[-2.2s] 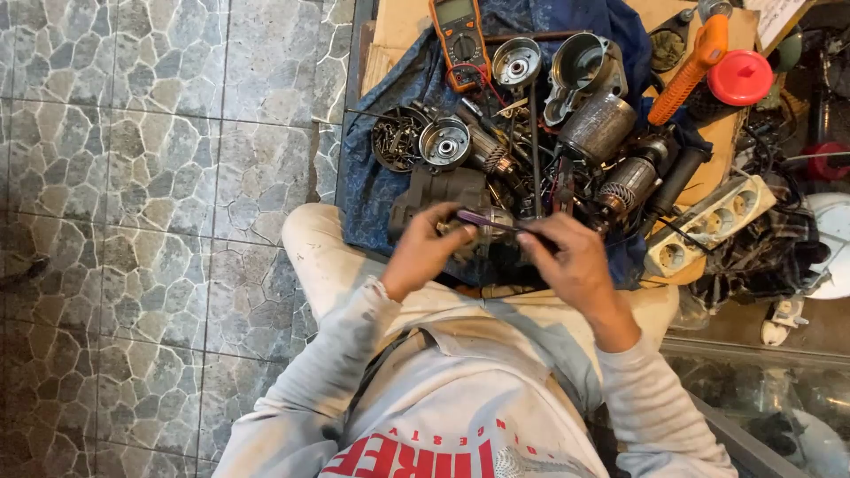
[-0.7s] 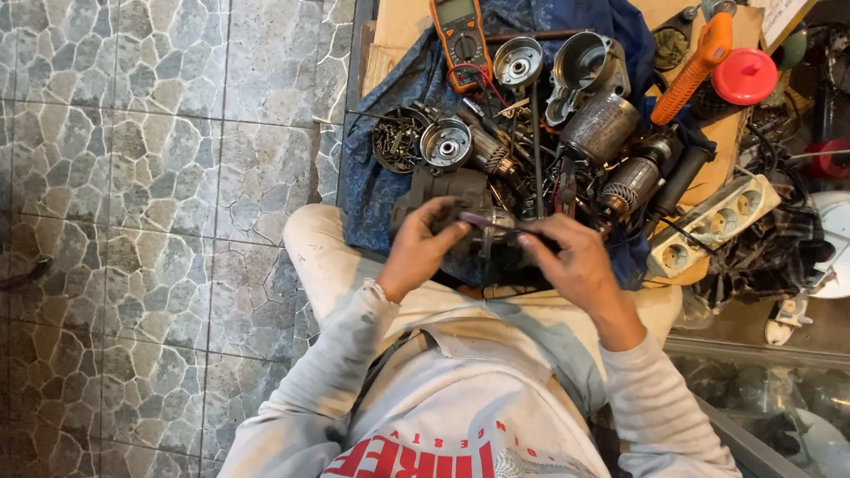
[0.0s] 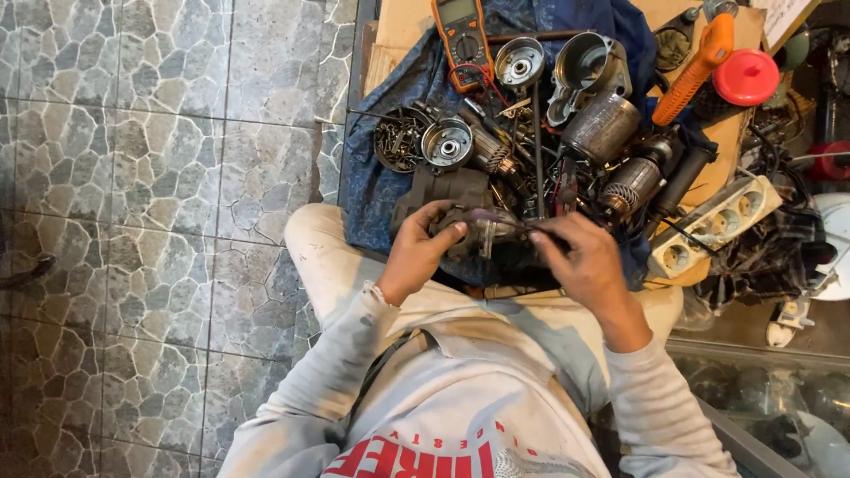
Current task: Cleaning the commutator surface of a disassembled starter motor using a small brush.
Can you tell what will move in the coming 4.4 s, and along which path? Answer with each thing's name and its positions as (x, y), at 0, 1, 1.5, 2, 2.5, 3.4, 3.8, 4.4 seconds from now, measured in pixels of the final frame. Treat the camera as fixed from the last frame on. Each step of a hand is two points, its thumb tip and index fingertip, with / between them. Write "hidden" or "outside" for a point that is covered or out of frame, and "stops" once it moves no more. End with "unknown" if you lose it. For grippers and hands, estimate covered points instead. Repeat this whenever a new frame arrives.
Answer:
small purple-headed brush: (519, 226) (499, 226) (494, 227) (517, 226) (505, 227) (517, 224) (509, 230) (501, 226)
left hand: (461, 225)/(455, 206) (475, 229)/(470, 209) (479, 234)/(477, 218) (465, 224)/(458, 204) (471, 233)/(462, 202) (462, 226)/(454, 199) (462, 230)/(461, 199) (477, 246)/(461, 197)
right hand: (534, 237)/(535, 229) (519, 235)/(519, 227) (512, 235)/(511, 228) (533, 236)/(536, 229) (521, 237)/(522, 230) (535, 239)/(535, 229) (525, 241)/(526, 233) (517, 237)/(517, 231)

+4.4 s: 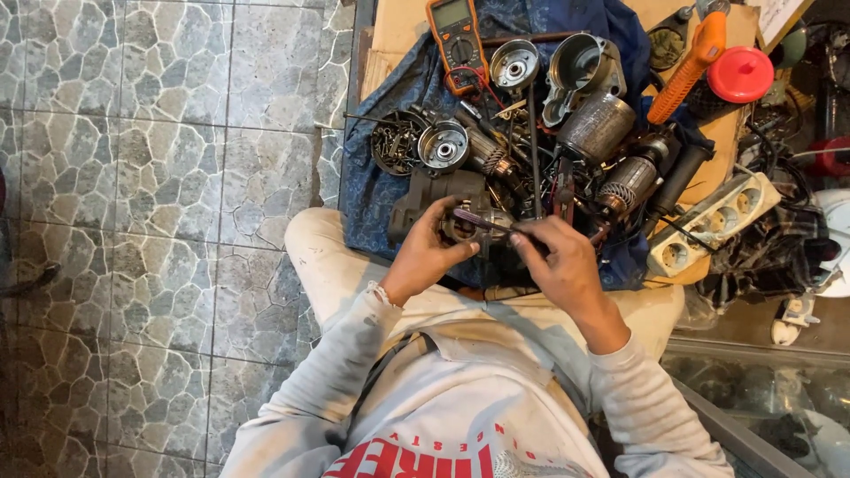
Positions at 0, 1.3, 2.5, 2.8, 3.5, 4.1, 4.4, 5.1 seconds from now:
small purple-headed brush: (499, 227) (489, 215) (534, 212) (493, 231) (496, 225) (521, 223) (507, 230) (540, 218)
small black starter motor part: (458, 224) (464, 229) (443, 216) (457, 224) (461, 225) (451, 220) (451, 222) (440, 222)
left hand: (476, 246)/(460, 199) (462, 228)/(472, 209) (453, 231)/(440, 198) (479, 246)/(466, 211) (482, 243)/(472, 211) (442, 207)/(450, 200) (469, 244)/(462, 207) (462, 241)/(450, 205)
right hand: (516, 238)/(515, 231) (503, 226)/(502, 219) (554, 224)/(558, 217) (512, 235)/(514, 229) (518, 233)/(519, 227) (539, 234)/(543, 228) (530, 236)/(527, 231) (559, 230)/(561, 224)

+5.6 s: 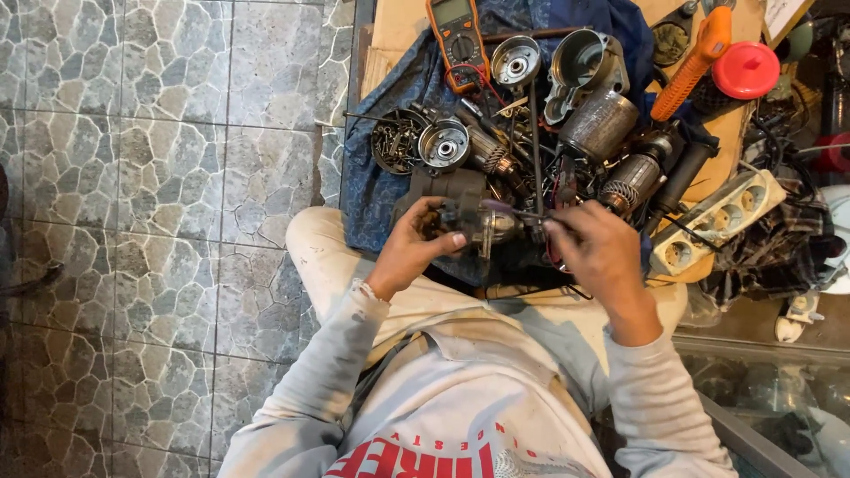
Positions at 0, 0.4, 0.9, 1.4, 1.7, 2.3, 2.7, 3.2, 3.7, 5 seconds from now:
small purple-headed brush: (529, 215) (503, 228) (502, 231) (491, 226) (548, 201) (538, 204) (532, 203) (519, 217) (502, 224) (497, 222)
left hand: (463, 236)/(453, 203) (472, 242)/(460, 206) (458, 217)/(464, 211) (467, 246)/(466, 216) (444, 225)/(439, 201) (455, 234)/(451, 203) (460, 241)/(458, 211) (464, 230)/(452, 198) (467, 230)/(444, 196) (477, 241)/(459, 207)
right hand: (549, 227)/(552, 220) (524, 234)/(527, 227) (517, 236)/(518, 232) (511, 232)/(513, 227) (564, 216)/(566, 211) (560, 216)/(560, 210) (553, 216)/(551, 209) (534, 230)/(533, 224) (520, 236)/(519, 231) (515, 232)/(514, 225)

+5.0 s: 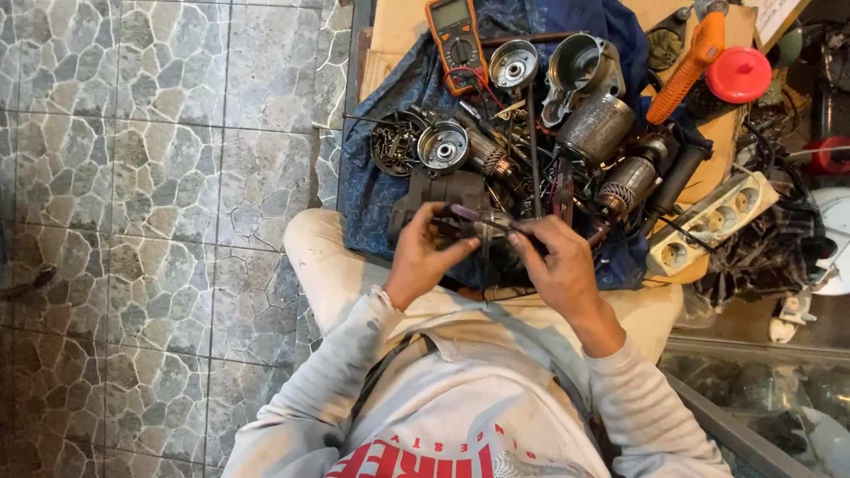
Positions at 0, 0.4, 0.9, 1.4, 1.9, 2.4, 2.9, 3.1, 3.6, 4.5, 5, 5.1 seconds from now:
small purple-headed brush: (497, 224) (499, 225) (508, 214) (511, 211) (505, 225) (506, 225) (509, 229) (543, 208) (521, 213) (542, 225) (552, 209) (536, 219)
small black starter motor part: (453, 227) (458, 232) (478, 239) (458, 225) (453, 219) (439, 211) (453, 221) (450, 217) (459, 211) (476, 201) (473, 196) (469, 192)
left hand: (477, 244)/(458, 210) (485, 249)/(469, 212) (492, 264)/(481, 227) (481, 242)/(465, 207) (474, 235)/(455, 204) (461, 223)/(440, 192) (472, 238)/(454, 195) (466, 235)/(451, 190) (453, 220)/(468, 202) (467, 208)/(485, 190) (488, 214)/(480, 181) (485, 211)/(475, 180)
right hand: (514, 235)/(514, 228) (517, 234)/(518, 227) (520, 221)/(523, 215) (528, 220)/(529, 215) (520, 235)/(523, 228) (523, 233)/(523, 227) (525, 240)/(525, 233) (561, 223)/(559, 218) (536, 227)/(535, 215) (557, 241)/(554, 231) (570, 229)/(568, 224) (549, 233)/(552, 225)

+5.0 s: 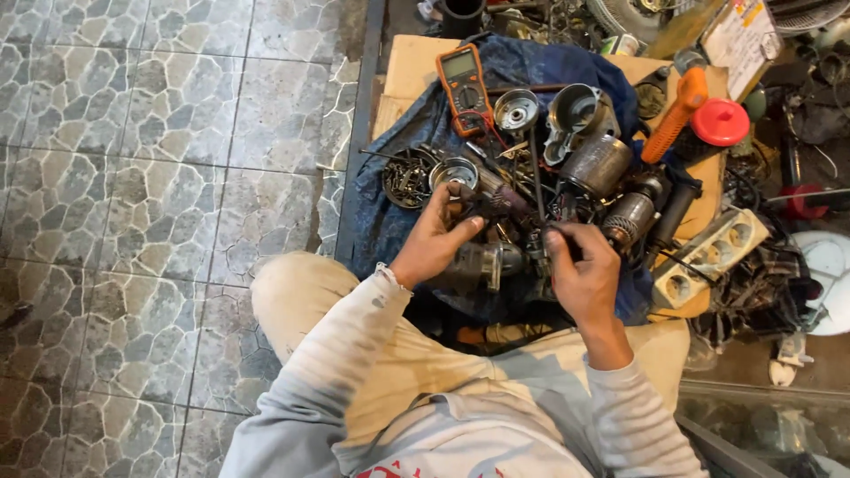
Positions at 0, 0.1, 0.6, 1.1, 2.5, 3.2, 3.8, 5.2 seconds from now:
small purple-headed brush: (535, 218) (522, 227) (516, 216) (516, 222) (529, 200) (529, 215) (520, 214) (529, 218)
left hand: (480, 223)/(472, 195) (477, 222)/(467, 195) (464, 208)/(457, 198) (467, 211)/(476, 193) (481, 232)/(455, 191) (487, 237)/(465, 192) (488, 231)/(466, 190) (449, 200)/(449, 192)
right hand: (553, 235)/(550, 230) (535, 239)/(536, 232) (535, 225)/(532, 218) (534, 234)/(533, 227) (548, 213)/(547, 204) (545, 222)/(544, 214) (540, 226)/(536, 219) (550, 224)/(551, 219)

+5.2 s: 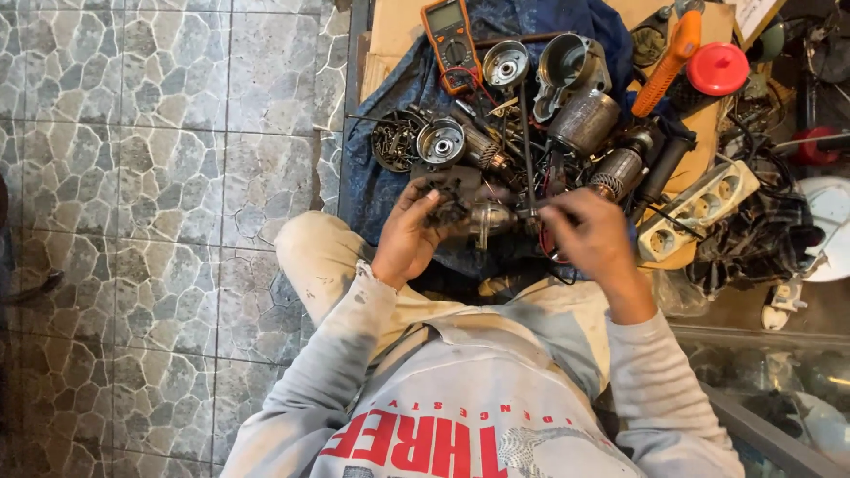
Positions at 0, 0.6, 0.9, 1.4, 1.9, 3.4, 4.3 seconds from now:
small purple-headed brush: (523, 206) (510, 211) (515, 210) (512, 209) (530, 206) (534, 192) (534, 196)
left hand: (436, 191)/(437, 180) (445, 197)/(443, 181) (454, 196)/(448, 181) (438, 192)/(437, 182) (437, 193)/(430, 184) (460, 221)/(453, 212) (470, 223)/(456, 209)
right hand: (545, 212)/(547, 207) (528, 224)/(528, 216) (532, 221)/(535, 216) (532, 219)/(532, 213) (546, 213)/(548, 206) (555, 208)/(556, 200) (556, 211)/(554, 207)

